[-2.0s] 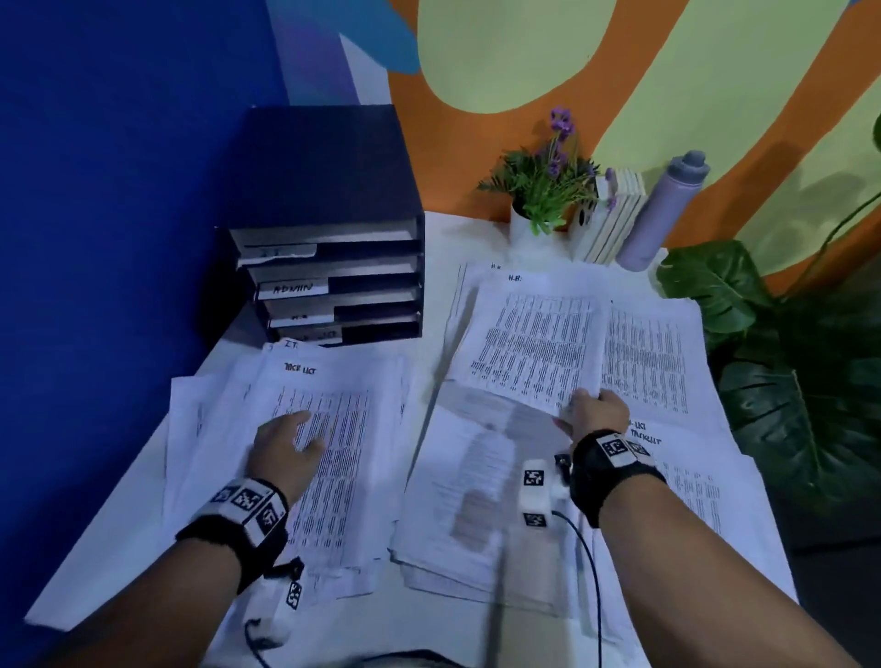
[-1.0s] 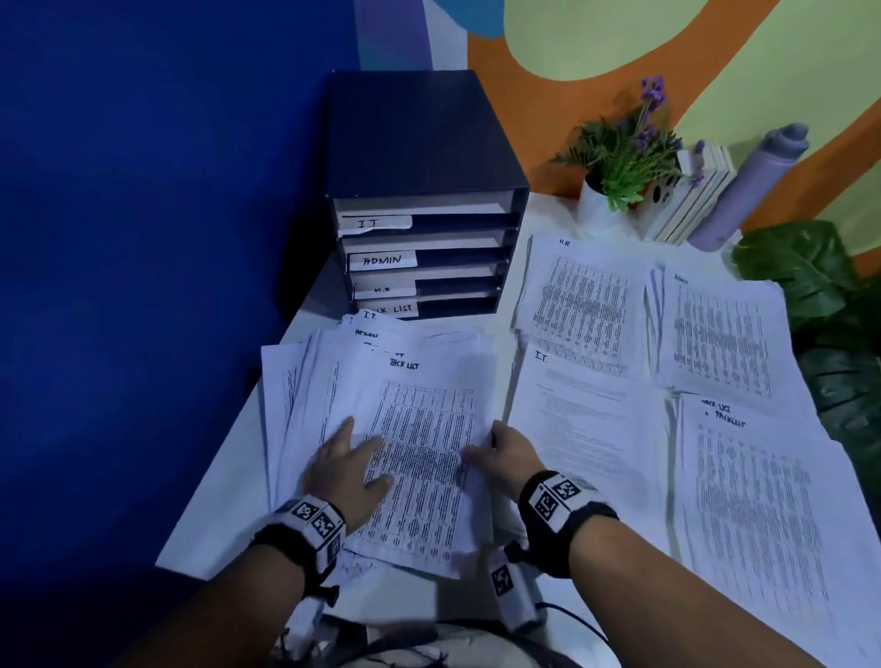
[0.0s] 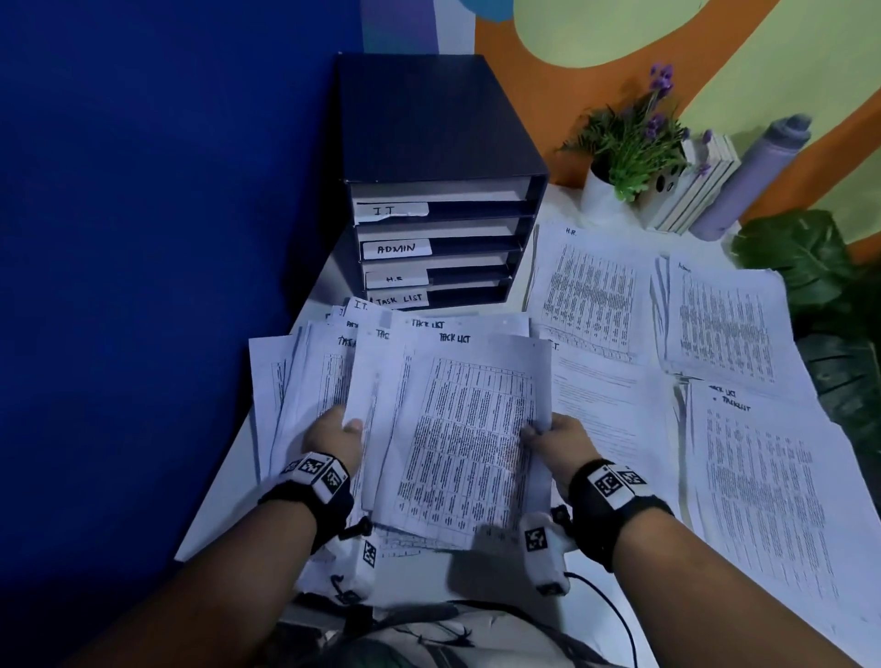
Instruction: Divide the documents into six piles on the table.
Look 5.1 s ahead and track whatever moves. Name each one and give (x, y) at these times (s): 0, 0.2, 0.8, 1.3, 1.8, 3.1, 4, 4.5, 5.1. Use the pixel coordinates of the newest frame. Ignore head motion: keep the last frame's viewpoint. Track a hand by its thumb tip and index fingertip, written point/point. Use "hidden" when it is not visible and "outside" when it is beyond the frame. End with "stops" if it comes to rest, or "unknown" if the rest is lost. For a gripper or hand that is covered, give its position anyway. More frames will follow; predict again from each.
bunch of sheets marked Task List: (461, 434) (458, 421) (457, 444) (447, 446) (447, 444) (448, 322) (475, 311) (583, 392) (764, 475)
left hand: (351, 417)/(342, 410) (371, 407)/(378, 402) (359, 455)/(321, 395) (354, 439)/(338, 443) (353, 435)/(316, 389) (362, 343)/(336, 307) (432, 333)/(416, 331) (531, 381)/(525, 359) (543, 413)/(533, 391)
right hand: (520, 432)/(524, 437) (505, 426)/(516, 426) (503, 441)/(512, 427) (498, 439)/(505, 419) (498, 435)/(504, 416) (511, 339)/(537, 296) (550, 385)/(545, 386) (675, 407)/(671, 390) (876, 508)/(868, 493)

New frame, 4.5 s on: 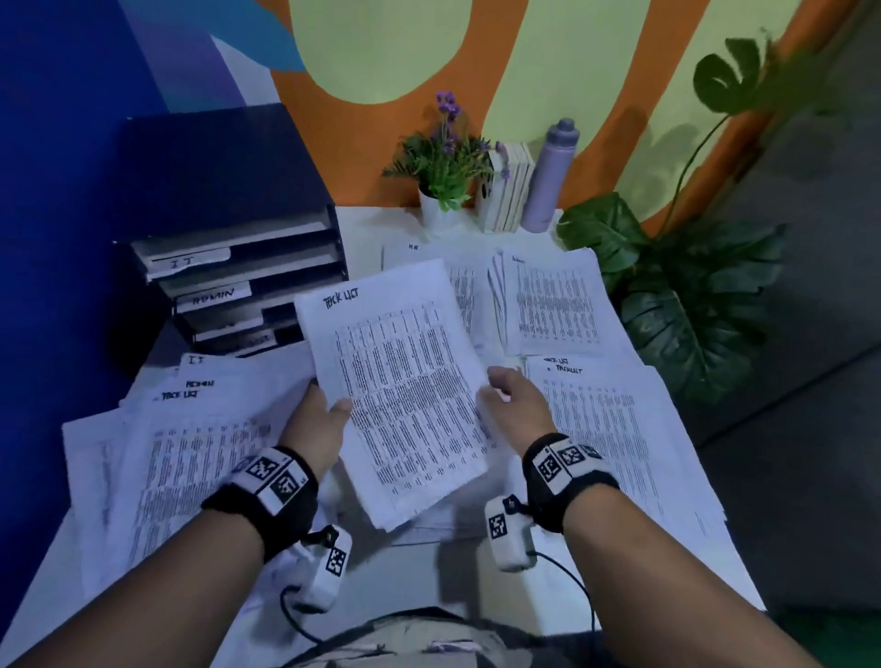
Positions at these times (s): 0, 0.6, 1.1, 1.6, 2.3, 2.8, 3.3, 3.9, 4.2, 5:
bunch of sheets marked Task List: (402, 393) (593, 427) (610, 439) (605, 441) (605, 441) (605, 441) (605, 441) (605, 441) hidden hidden
single sheet marked Task List: (193, 475) (193, 475) (193, 475) (193, 475) (318, 481) (323, 482) (311, 458) (389, 398) (540, 417) (615, 436)
faint text sheets marked I.T.: hidden hidden hidden hidden (220, 488) (221, 457) (206, 445) (277, 394) (392, 401) (441, 409)
bunch of table sheets marked Admin: hidden hidden hidden hidden (244, 385) (236, 389) (212, 367) (284, 296) (337, 289) (382, 295)
left hand: (345, 395)/(343, 375) (376, 422)/(369, 403) (366, 434)/(359, 415) (217, 508)/(164, 472) (207, 490)/(189, 468) (228, 485)/(190, 466) (207, 478)/(198, 453) (267, 409)/(265, 395) (323, 399)/(318, 387) (353, 397)/(351, 392)
right hand: (487, 386)/(486, 372) (668, 430)/(665, 419) (574, 466)/(564, 447) (367, 447)/(366, 429) (359, 439)/(365, 441) (364, 444)/(369, 443) (374, 432)/(380, 444) (455, 405)/(463, 347) (597, 406)/(588, 403) (512, 384)/(521, 393)

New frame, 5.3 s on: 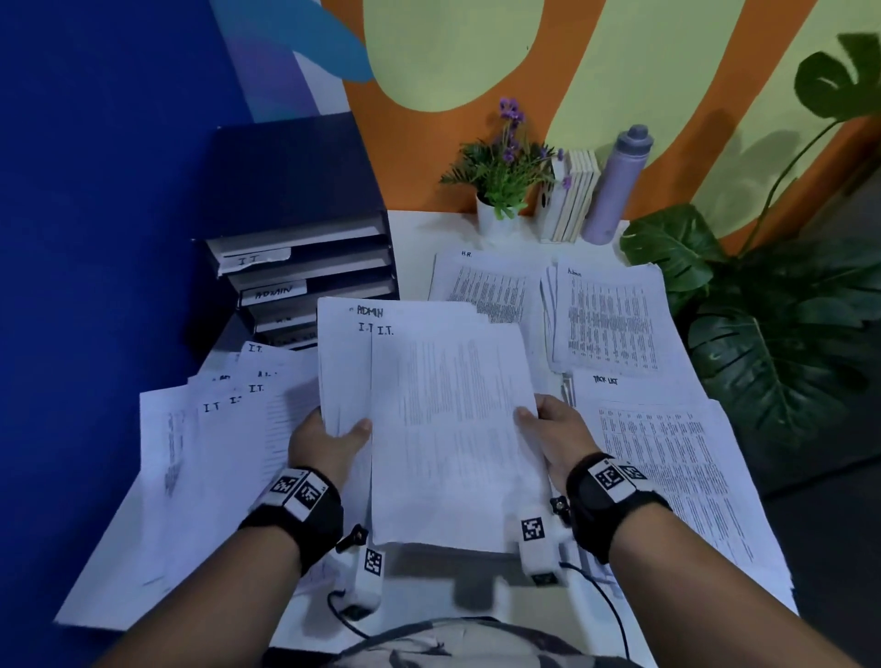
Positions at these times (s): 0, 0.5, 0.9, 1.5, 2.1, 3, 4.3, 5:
faint text sheets marked I.T.: (447, 434) (448, 431) (479, 439) stops
bunch of table sheets marked Admin: (385, 311) (330, 402) (319, 387) (420, 413) (425, 426) (437, 416) (405, 343) (470, 316)
left hand: (367, 418)/(353, 407) (291, 401)/(296, 408) (256, 380)/(257, 380) (320, 398)/(322, 386) (310, 377)/(315, 379) (325, 363)/(339, 359) (336, 341)/(308, 311) (354, 355)/(332, 332)
right hand: (514, 412)/(513, 416) (520, 413)/(529, 419) (484, 398)/(513, 372) (495, 394)/(490, 389) (491, 407)/(486, 383) (498, 396)/(496, 376) (490, 338)/(504, 308) (511, 368)/(519, 368)

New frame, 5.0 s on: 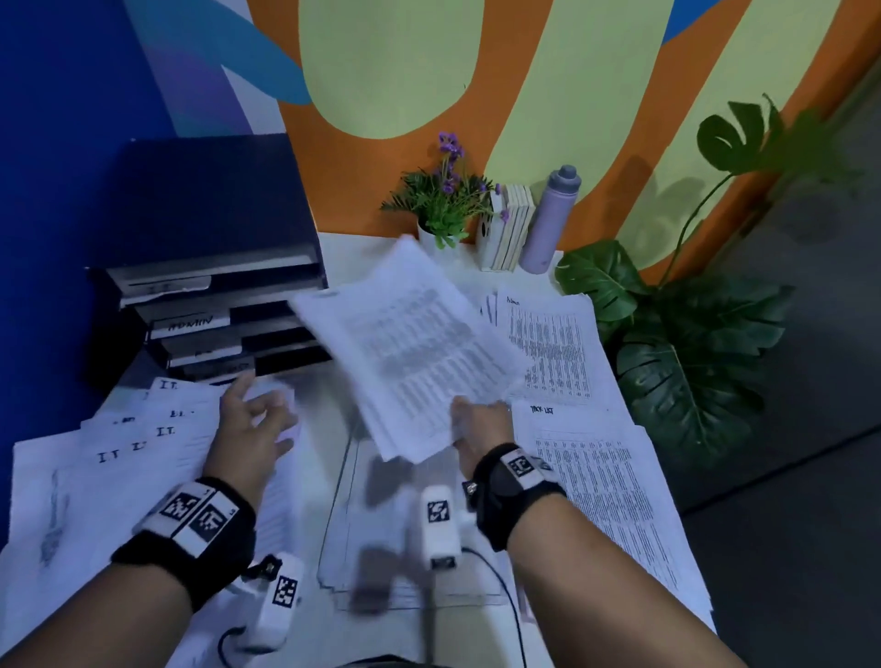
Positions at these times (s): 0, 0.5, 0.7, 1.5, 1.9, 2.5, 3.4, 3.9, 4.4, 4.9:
bunch of table sheets marked Admin: (410, 347) (554, 339) (538, 343) stops
bunch of text sheets marked I.T.: (186, 489) (186, 489) (186, 489) (237, 520) (295, 478) (262, 521) (346, 501) (327, 448) (354, 445) (351, 453)
printed table sheets marked Admin: hidden hidden hidden (161, 433) (161, 433) (158, 509) (237, 493) (206, 392) (186, 377) hidden
left hand: (278, 397)/(255, 372) (251, 468)/(250, 449) (238, 481)/(236, 461) (199, 586)/(206, 527) (144, 553)/(108, 511) (147, 562)/(117, 484) (193, 491)/(216, 465) (240, 428)/(247, 435) (230, 418)/(235, 416) (252, 432)/(238, 423)
right hand: (449, 404)/(458, 402) (568, 381)/(576, 382) (530, 403)/(540, 396) (294, 500)/(305, 506) (346, 490)/(346, 489) (311, 519)/(323, 512) (407, 493)/(401, 470) (381, 451)/(388, 427) (413, 421)/(419, 409) (416, 416)/(415, 398)

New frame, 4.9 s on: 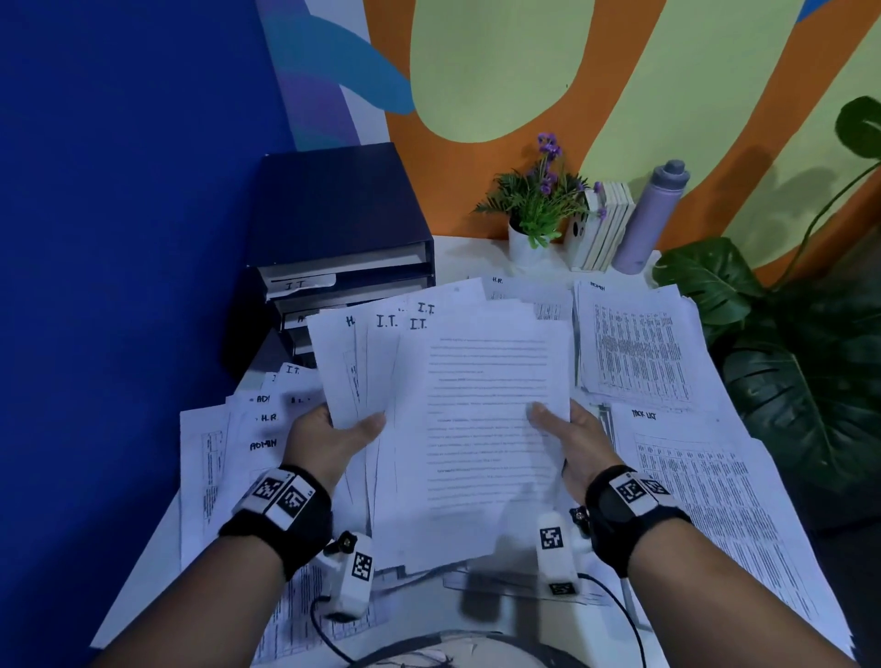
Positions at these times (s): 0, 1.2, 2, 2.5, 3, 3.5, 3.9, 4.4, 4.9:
bunch of text sheets marked I.T.: (471, 441) (452, 440) (442, 460) (403, 462) (556, 426) stops
bunch of table sheets marked H.R.: (344, 365) (319, 367) (335, 364) (334, 336) (361, 382) (437, 446) (447, 462) (454, 528) (443, 538)
printed table sheets marked Admin: hidden (318, 330) (297, 350) (325, 226) (347, 235) (384, 297) (387, 326) (354, 412) (357, 417)
left hand: (382, 415)/(371, 405) (348, 400)/(359, 402) (349, 396)/(344, 395) (318, 353)/(298, 365) (315, 361)/(304, 345) (354, 404)/(353, 373) (358, 430)/(321, 373) (349, 499)/(319, 438) (358, 503)/(328, 454)
right hand: (528, 410)/(525, 393) (511, 418)/(510, 399) (506, 416)/(506, 416) (448, 426)/(447, 424) (576, 412)/(595, 393) (495, 413)/(497, 388) (506, 428)/(503, 410) (509, 478)/(511, 462) (493, 494)/(497, 483)

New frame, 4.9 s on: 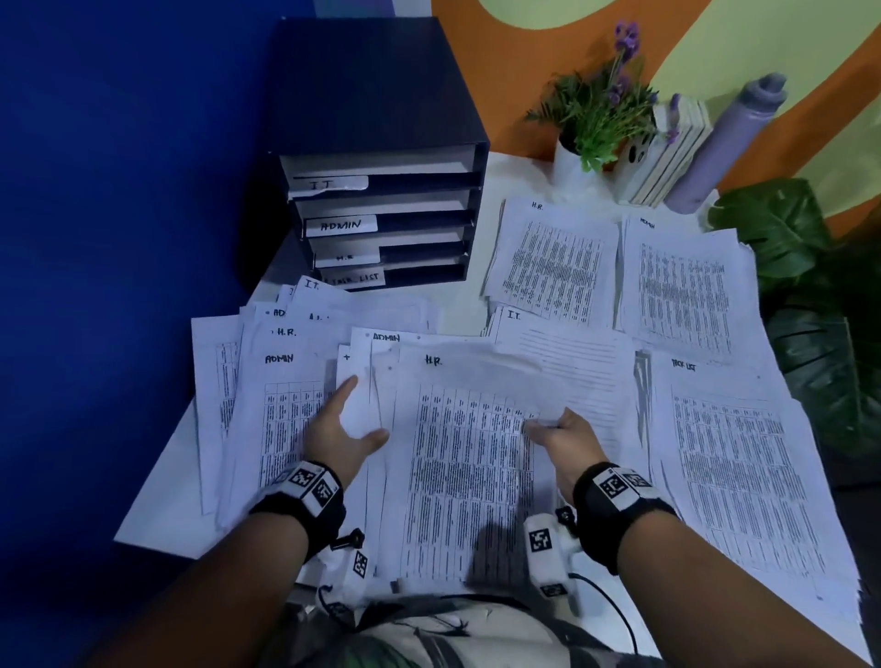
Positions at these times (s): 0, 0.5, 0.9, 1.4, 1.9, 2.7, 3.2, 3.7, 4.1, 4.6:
bunch of table sheets marked H.R.: (465, 468) (465, 468) (483, 405) (513, 305) (592, 272) (559, 259) stops
printed table sheets marked Admin: (385, 342) (363, 383) (371, 307) (407, 200) (453, 322) (468, 418) (476, 446) (481, 413) (528, 343) (681, 302)
printed table sheet marked I.T.: hidden hidden hidden hidden hidden (372, 362) (366, 384) (377, 346) (416, 257) (530, 341)
left hand: (384, 429)/(354, 376) (368, 424)/(372, 390) (409, 363)/(391, 349) (452, 268)/(441, 262) (411, 337)/(431, 312) (384, 402)/(383, 356) (389, 411)/(380, 386) (414, 378)/(401, 368) (461, 313)/(463, 300) (517, 331)/(531, 301)
right hand: (523, 431)/(528, 421) (526, 429)/(526, 409) (549, 382)/(553, 347) (589, 365)/(582, 355) (635, 317)/(633, 321) (532, 393)/(535, 382) (545, 427)/(545, 412) (549, 409)/(554, 378) (579, 372)/(584, 359) (745, 354)/(769, 320)

